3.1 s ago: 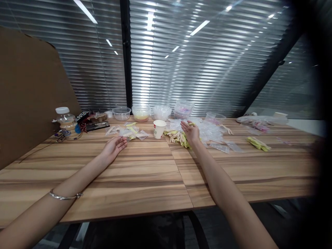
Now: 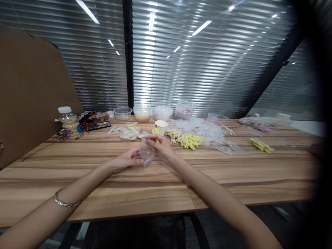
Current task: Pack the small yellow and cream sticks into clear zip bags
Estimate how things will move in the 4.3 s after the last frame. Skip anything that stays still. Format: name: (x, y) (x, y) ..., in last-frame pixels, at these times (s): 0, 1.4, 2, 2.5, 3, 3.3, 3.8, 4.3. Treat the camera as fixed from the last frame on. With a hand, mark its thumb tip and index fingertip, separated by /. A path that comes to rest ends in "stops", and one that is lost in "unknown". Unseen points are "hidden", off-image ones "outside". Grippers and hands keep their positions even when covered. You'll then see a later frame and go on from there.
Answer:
small bunch of yellow and cream sticks: (156, 131) (165, 130) (155, 136) (151, 140) (148, 140) (144, 141) (141, 143) (140, 142)
small clear zip bag: (146, 151) (143, 148) (133, 139) (136, 138) (137, 139) (137, 140) (136, 141) (133, 140)
left hand: (145, 161)/(152, 148) (145, 156)/(147, 141) (129, 135)/(134, 136) (132, 137)/(135, 138) (136, 141)/(137, 136) (135, 141)/(135, 137) (136, 143)/(137, 138) (139, 145)/(140, 136)
right hand: (149, 141)/(147, 137) (158, 134)/(153, 129) (150, 140)/(152, 125) (147, 144)/(144, 135) (151, 138)/(146, 144) (147, 141)/(147, 146) (146, 143)/(145, 147) (146, 144)/(147, 141)

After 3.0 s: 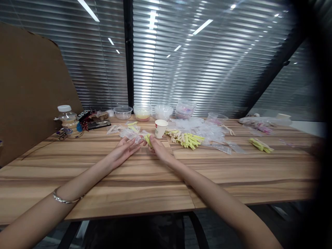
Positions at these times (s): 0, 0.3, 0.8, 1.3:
small bunch of yellow and cream sticks: (148, 140) (144, 140) (141, 143) (140, 141)
right hand: (151, 137)/(146, 144) (147, 140)/(146, 145) (146, 142)/(145, 146) (145, 143)/(146, 141)

